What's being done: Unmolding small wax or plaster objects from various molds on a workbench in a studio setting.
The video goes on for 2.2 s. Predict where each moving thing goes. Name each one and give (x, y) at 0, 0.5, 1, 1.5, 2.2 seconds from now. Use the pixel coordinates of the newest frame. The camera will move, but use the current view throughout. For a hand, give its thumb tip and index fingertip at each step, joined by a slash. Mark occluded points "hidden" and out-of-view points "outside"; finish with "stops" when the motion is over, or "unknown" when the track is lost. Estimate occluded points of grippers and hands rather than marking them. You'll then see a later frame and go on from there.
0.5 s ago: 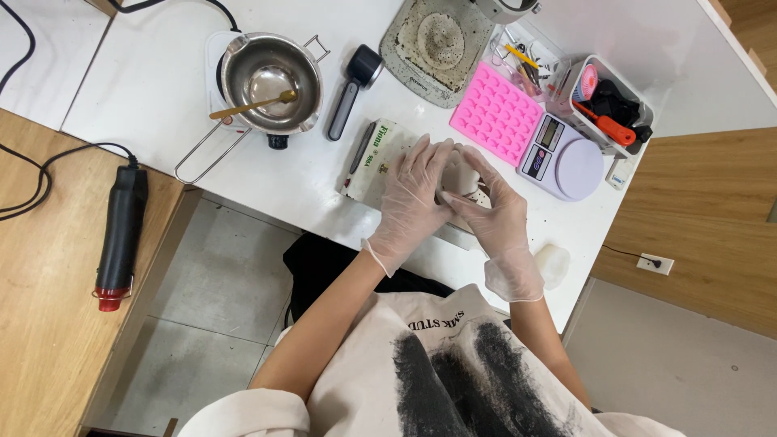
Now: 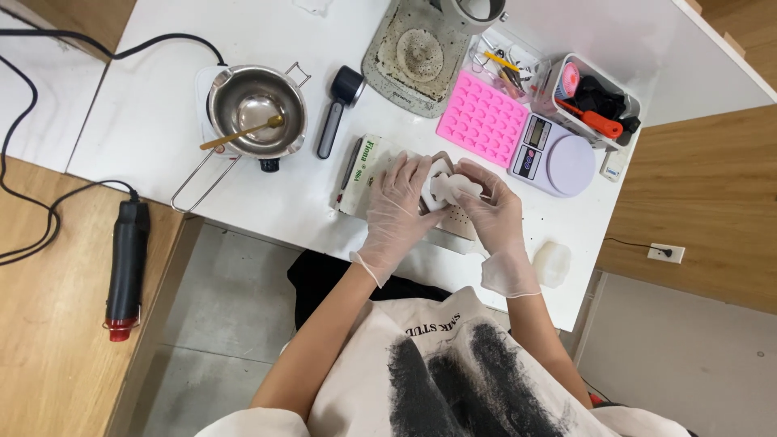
white and taupe square mold: (437, 186) (449, 192) (455, 186) (448, 183) (399, 198)
small white cast figure: (459, 188) (481, 196) (541, 216) (524, 218) (622, 180)
left hand: (446, 217)/(430, 157) (457, 221)/(444, 159) (462, 221)/(454, 151) (449, 209)/(432, 146) (402, 243)/(363, 194)
right hand: (457, 193)/(464, 164) (477, 197)/(479, 175) (563, 216)/(535, 194) (538, 221)/(521, 212) (614, 180)/(612, 165)

